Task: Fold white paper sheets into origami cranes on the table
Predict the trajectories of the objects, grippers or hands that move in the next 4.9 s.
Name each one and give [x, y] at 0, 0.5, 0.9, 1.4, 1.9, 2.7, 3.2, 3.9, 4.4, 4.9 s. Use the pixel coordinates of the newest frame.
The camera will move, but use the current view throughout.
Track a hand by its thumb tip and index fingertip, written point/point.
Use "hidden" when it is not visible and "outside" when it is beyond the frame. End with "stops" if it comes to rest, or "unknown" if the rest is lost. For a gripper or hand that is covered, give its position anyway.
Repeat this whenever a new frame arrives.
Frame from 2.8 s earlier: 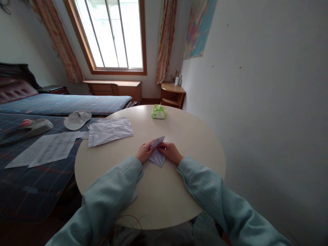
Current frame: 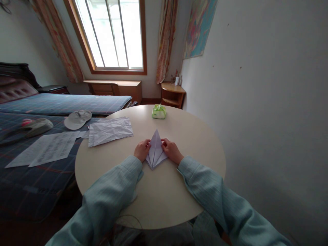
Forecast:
folded white origami paper: [156, 150] [156, 152] [156, 154] [158, 153] [158, 148] [158, 146] [152, 139] [155, 144] [159, 150] [157, 147]
left hand: [150, 145]/[151, 142] [151, 146]/[152, 143] [150, 147]/[152, 144] [160, 155]/[159, 145] [155, 151]/[158, 146] [158, 157]/[161, 147] [146, 148]/[153, 139] [154, 145]/[155, 143] [153, 147]/[153, 137] [159, 154]/[156, 143]
right hand: [162, 145]/[160, 142] [162, 146]/[161, 142] [161, 147]/[161, 142] [162, 147]/[161, 144] [163, 147]/[162, 146] [163, 146]/[163, 145] [165, 145]/[164, 144] [163, 140]/[165, 134] [163, 146]/[164, 138] [161, 147]/[159, 141]

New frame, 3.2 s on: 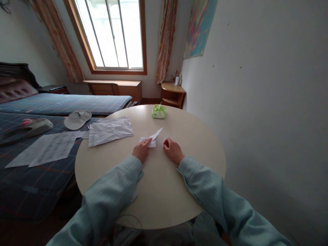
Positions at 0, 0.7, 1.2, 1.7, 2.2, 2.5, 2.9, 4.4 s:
folded white origami paper: [152, 139] [155, 144] [159, 150] [157, 147] [157, 148] [157, 147] [157, 147] [156, 142]
left hand: [146, 148]/[153, 139] [154, 145]/[155, 143] [152, 147]/[153, 137] [159, 154]/[156, 143] unknown
right hand: [165, 145]/[164, 144] [163, 140]/[165, 134] [163, 146]/[164, 138] [161, 147]/[159, 141] [161, 145]/[160, 140] [161, 144]/[160, 140] [161, 140]/[159, 142] [165, 145]/[163, 146]

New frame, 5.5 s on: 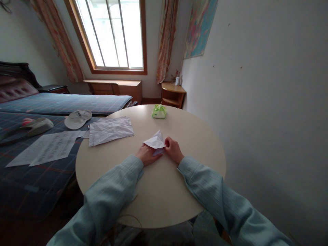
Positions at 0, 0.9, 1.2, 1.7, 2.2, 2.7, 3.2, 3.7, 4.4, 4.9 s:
left hand: [161, 155]/[161, 143] [155, 150]/[159, 144] [155, 151]/[158, 144] [156, 154]/[159, 145] [158, 154]/[159, 146] [156, 154]/[159, 146] [157, 155]/[156, 150] [160, 150]/[157, 146] [158, 151]/[156, 147] [155, 150]/[157, 147]
right hand: [166, 146]/[166, 145] [164, 143]/[167, 140] [161, 144]/[162, 140] [162, 142]/[164, 137] [160, 143]/[163, 137] [159, 145]/[160, 139] [159, 149]/[162, 140] [156, 154]/[158, 139] [154, 156]/[156, 139] [154, 157]/[155, 140]

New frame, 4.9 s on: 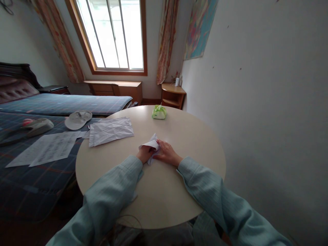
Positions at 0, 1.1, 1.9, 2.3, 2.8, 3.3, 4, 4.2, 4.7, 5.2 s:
right hand: [153, 158]/[155, 141] [153, 158]/[155, 141] [153, 158]/[155, 141] [153, 158]/[155, 141] [153, 158]/[156, 140] [153, 158]/[156, 140] [153, 158]/[157, 140] [154, 158]/[156, 139] [157, 150]/[155, 144] [159, 148]/[157, 147]

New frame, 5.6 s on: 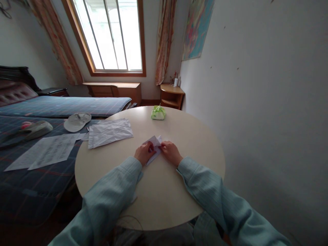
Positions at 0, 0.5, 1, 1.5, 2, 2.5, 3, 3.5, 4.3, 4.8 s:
folded white origami paper: [155, 147] [154, 149] [153, 159] [151, 158] [154, 149] [156, 149] [158, 148] [159, 144] [161, 145] [162, 144]
left hand: [155, 152]/[153, 149] [156, 148]/[152, 135] [154, 151]/[155, 149] [153, 144]/[151, 150] [151, 152]/[150, 142] [150, 151]/[150, 146] [153, 148]/[154, 145] [153, 152]/[151, 144] [156, 151]/[159, 152] [159, 156]/[160, 154]
right hand: [159, 147]/[159, 149] [159, 149]/[159, 151] [157, 152]/[155, 154] [155, 150]/[158, 155] [159, 149]/[161, 151] [159, 149]/[161, 150] [162, 147]/[162, 146] [166, 146]/[165, 144] [166, 146]/[165, 144] [169, 145]/[170, 140]

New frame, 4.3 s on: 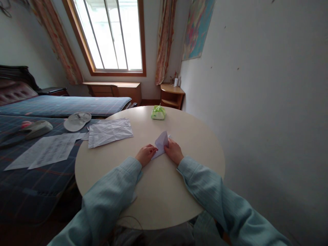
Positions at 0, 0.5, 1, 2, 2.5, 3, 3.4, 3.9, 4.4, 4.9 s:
folded white origami paper: [161, 144] [162, 143] [161, 141] [157, 145] [157, 146] [158, 148] [158, 149] [158, 150] [156, 152] [157, 154]
left hand: [156, 150]/[159, 151] [159, 156]/[160, 154] [160, 158]/[164, 153] [155, 150]/[153, 146] [154, 149]/[153, 148] [154, 150]/[153, 149] [152, 149]/[152, 149] [152, 149]/[154, 148] [153, 149]/[154, 149] [155, 150]/[154, 152]
right hand: [166, 146]/[165, 144] [169, 144]/[171, 140] [169, 142]/[168, 138] [160, 151]/[160, 152] [159, 150]/[160, 151] [161, 149]/[163, 146] [159, 151]/[160, 140] [158, 151]/[158, 146] [158, 150]/[157, 150] [157, 152]/[157, 152]

